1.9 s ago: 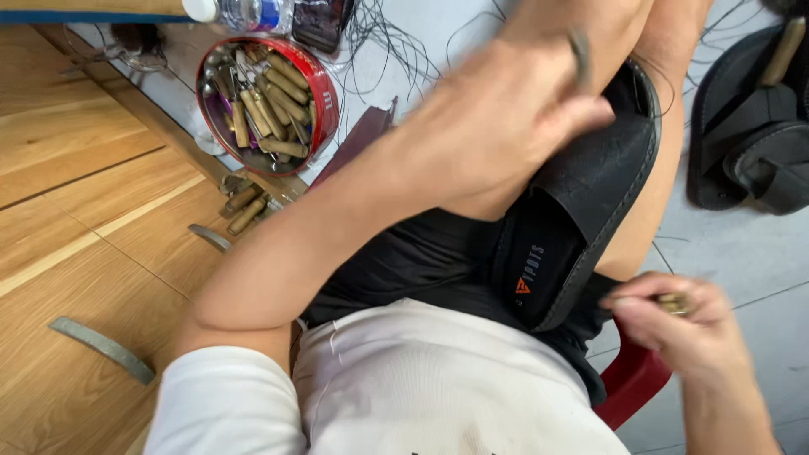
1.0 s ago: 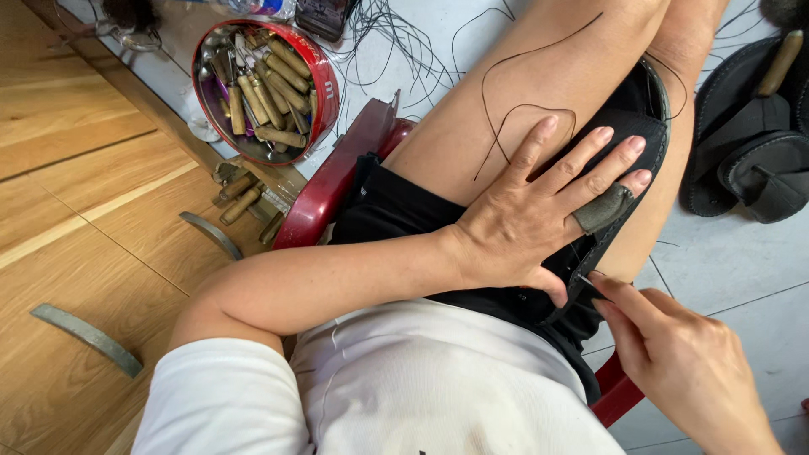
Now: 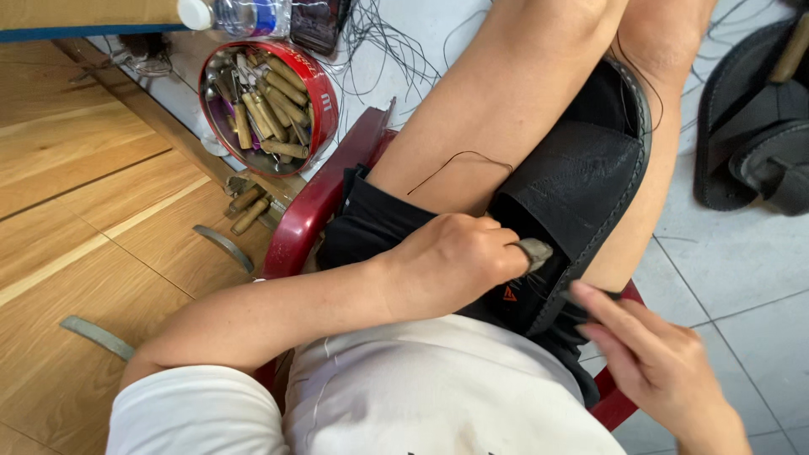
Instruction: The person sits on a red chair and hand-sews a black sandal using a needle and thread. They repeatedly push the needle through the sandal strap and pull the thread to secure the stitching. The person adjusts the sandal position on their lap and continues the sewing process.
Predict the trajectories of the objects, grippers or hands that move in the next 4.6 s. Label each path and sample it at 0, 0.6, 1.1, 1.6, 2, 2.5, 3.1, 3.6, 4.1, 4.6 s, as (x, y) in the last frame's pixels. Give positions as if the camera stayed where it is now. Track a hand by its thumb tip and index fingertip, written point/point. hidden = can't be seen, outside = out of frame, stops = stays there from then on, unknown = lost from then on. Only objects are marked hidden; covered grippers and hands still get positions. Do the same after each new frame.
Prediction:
black slide sandal with orange logo: (575, 196) (573, 208) (564, 215) (567, 208) (564, 213) (590, 130) (592, 196) (575, 197) stops
wooden-handled sewing awl: (604, 310) (647, 318) (639, 334) outside (643, 307) (714, 303) (591, 307) (607, 315) (605, 319) (673, 353)
black sewing thread: (474, 155) (471, 177) (460, 183) (542, 279) (589, 265) (513, 98) (458, 114) (458, 114) (407, 209) (386, 189)
left hand: (499, 264)/(497, 277) (527, 270)/(511, 288) (490, 252)/(480, 273) (507, 274)/(493, 274) (631, 210)/(664, 210) (628, 215)/(631, 143) (545, 315)/(621, 188) (533, 292)/(554, 215) (538, 292)/(529, 274) (522, 271)/(524, 286)
right hand: (601, 334)/(588, 298) (593, 311)/(593, 288) (593, 331)/(589, 333) (774, 288)/(772, 310) (598, 315)/(593, 315) (647, 306)/(649, 301) (616, 336)/(588, 287) (593, 321)/(596, 299) (592, 319)/(601, 275) (663, 342)/(641, 352)

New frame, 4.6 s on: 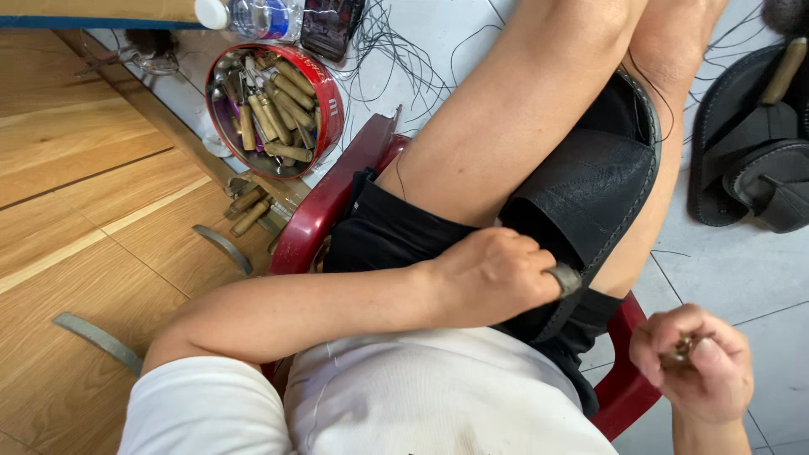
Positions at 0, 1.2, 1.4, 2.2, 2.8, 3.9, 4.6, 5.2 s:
black slide sandal with orange logo: (588, 200) (589, 197) (588, 202) (599, 182) (598, 199) (584, 199) (594, 203) (587, 199)
wooden-handled sewing awl: (680, 351) outside (655, 314) (698, 286) (600, 294) (605, 302) (658, 324) outside
black sewing thread: (402, 183) (563, 276) (589, 293) (543, 106) (508, 99) (411, 193) (580, 290) (569, 274)
left hand: (531, 269)/(533, 284) (518, 274)/(507, 273) (550, 317)/(531, 315) (652, 303)/(671, 208) (557, 307)/(645, 182) (548, 301)/(545, 281) (544, 251)/(535, 257) (493, 262)/(491, 280)
right hand: (670, 340)/(648, 350) (752, 280)/(752, 285) (607, 340)/(619, 286) (672, 290)/(670, 271) (629, 324)/(603, 281) (611, 314)/(604, 271) (607, 331)/(604, 301) (758, 270)/(759, 264)

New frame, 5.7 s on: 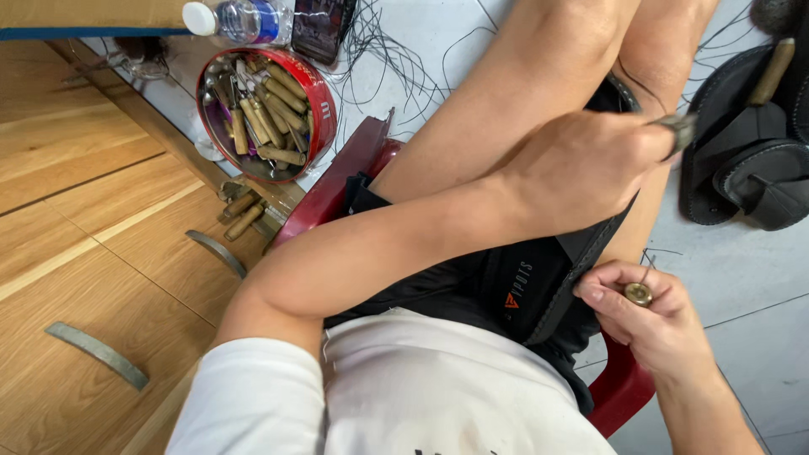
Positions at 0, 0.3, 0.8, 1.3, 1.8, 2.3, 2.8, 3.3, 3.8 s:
black slide sandal with orange logo: (556, 253) (584, 229) (584, 229) (577, 208) (579, 213) (579, 203) (576, 199) (578, 214) (574, 219)
wooden-handled sewing awl: (637, 292) (706, 302) (593, 293) (592, 290) (614, 302) (617, 305) (626, 310) (670, 326) (782, 307)
black sewing thread: (607, 240) (608, 292) (426, 154) (426, 154) (426, 154) (435, 222) (427, 170) (430, 174) (600, 293)
left hand: (655, 158)/(637, 171) (638, 216)/(625, 70) (540, 234)/(596, 125) (553, 303)/(628, 177) (542, 290)/(548, 219) (523, 262)/(519, 274) (509, 244)/(498, 268) (532, 243)/(517, 238) (536, 268)/(505, 276)
right hand: (591, 292)/(588, 296) (640, 297)/(639, 296) (615, 321)/(595, 282) (607, 309)/(592, 284) (598, 307)/(601, 280) (598, 307)/(610, 271) (620, 311)/(609, 278) (611, 336)/(619, 292) (718, 283)/(717, 287)

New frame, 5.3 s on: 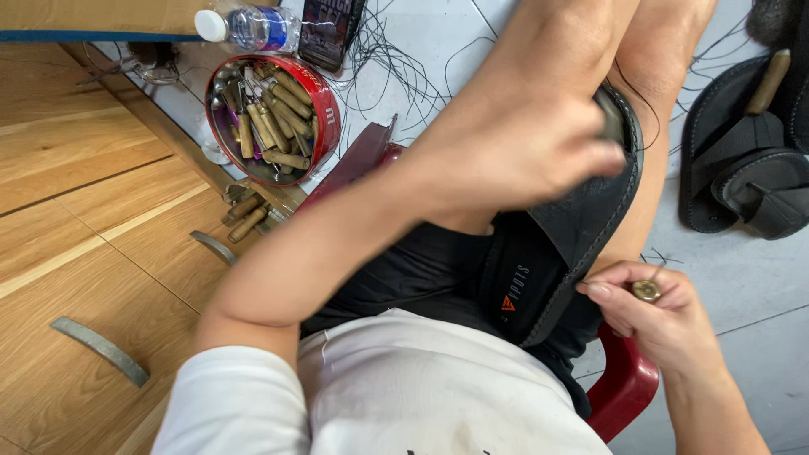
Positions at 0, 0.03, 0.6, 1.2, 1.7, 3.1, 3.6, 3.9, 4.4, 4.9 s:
black slide sandal with orange logo: (566, 221) (572, 222) (572, 222) (571, 220) (578, 216) (595, 213) stops
wooden-handled sewing awl: (646, 289) (655, 294) (582, 297) (582, 300) (603, 310) (759, 425) (659, 191) (682, 191) stops
black sewing thread: (588, 259) (590, 283) (462, 167) (462, 167) (462, 167) (548, 133) (498, 258) (588, 279) (611, 276) (648, 265)
red thread snips: hidden hidden hidden hidden hidden hidden (613, 218) (604, 208) (650, 293) hidden
left hand: (622, 154)/(571, 153) (609, 136)/(550, 123) (559, 259)/(600, 130) (556, 317)/(635, 196) (564, 293)/(606, 229) (557, 252)/(587, 246) (480, 265)/(465, 263) (557, 282)/(509, 287) (639, 295)/(628, 295) (668, 308)/(643, 310)
right hand: (599, 289)/(596, 290) (610, 293)/(607, 293) (611, 329)/(587, 285) (606, 330)/(586, 291) (593, 315)/(587, 300) (794, 404)/outside (651, 195)/(662, 182) (595, 214)/(610, 217) (667, 306)/(645, 276) (586, 292)/(602, 298)

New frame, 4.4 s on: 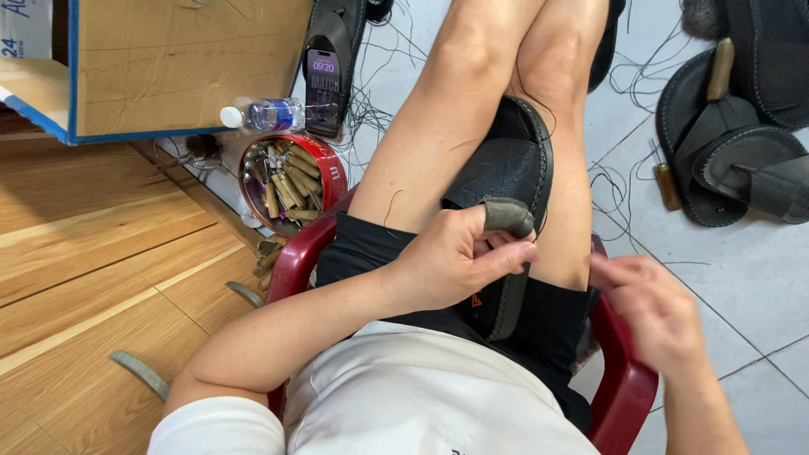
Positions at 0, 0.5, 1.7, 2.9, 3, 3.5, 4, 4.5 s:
black slide sandal with orange logo: (503, 190) (503, 190) (504, 235) (494, 192) (505, 193) (506, 212) (527, 257) (527, 257)
black sewing thread: (544, 253) (577, 239) (502, 159) (372, 148) (298, 193) (303, 303) (390, 218) (377, 240)
red thread snips: (597, 268) hidden hidden (622, 127) (574, 47) (636, 200) (669, 209) (618, 181)
left hand: (534, 251)/(527, 254) (546, 252)/(534, 261) (444, 145)/(501, 91) (132, 201)/(97, 114) (160, 226)/(143, 144) (188, 343)/(198, 272) (267, 186)/(264, 140) (300, 175)/(298, 140)
right hand: (627, 283)/(602, 258) (535, 276)/(550, 278) (537, 279)/(573, 210) (595, 120)/(602, 103) (540, 66)/(576, 34) (606, 187)/(645, 153) (633, 213)/(622, 200) (657, 218)/(655, 226)

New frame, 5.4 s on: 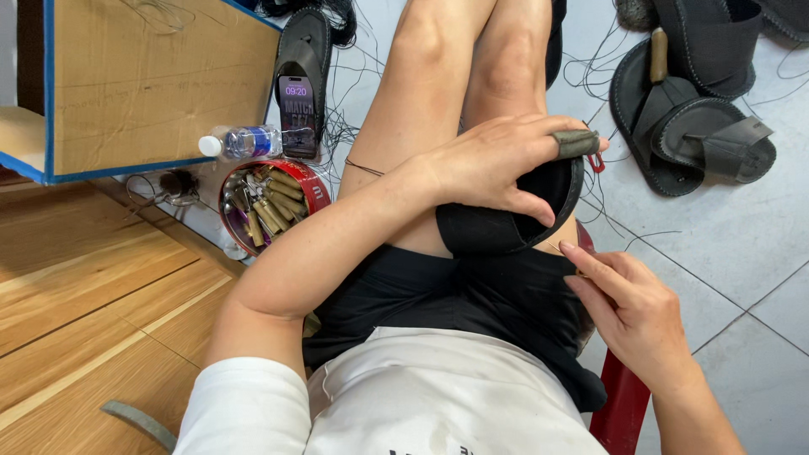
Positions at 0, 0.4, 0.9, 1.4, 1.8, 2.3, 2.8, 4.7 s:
black slide sandal with orange logo: (506, 221) (501, 218) (507, 215) (507, 168) (510, 172) (508, 171) (501, 177) (501, 177)
wooden-handled sewing awl: (579, 268) (559, 246) (557, 238) (577, 256) (576, 258) (578, 261) (617, 284) (595, 232)
black sewing thread: (367, 168) (367, 168) (367, 168) (392, 179) (384, 175) (393, 172) (388, 160) (462, 167)
left hand: (553, 224)/(598, 144) (553, 221)/(569, 162) (558, 218)/(562, 161) (540, 231)/(540, 202) (539, 241)/(548, 246) (529, 234)/(542, 213) (507, 183)/(514, 188) outside/(469, 37)
right hand: (576, 279)/(567, 249) (579, 270)/(565, 240) (575, 263)/(564, 235) (569, 261)/(569, 237) (564, 261)/(580, 222) (582, 268)/(576, 230) (618, 280)/(597, 258) (611, 250)/(595, 217)

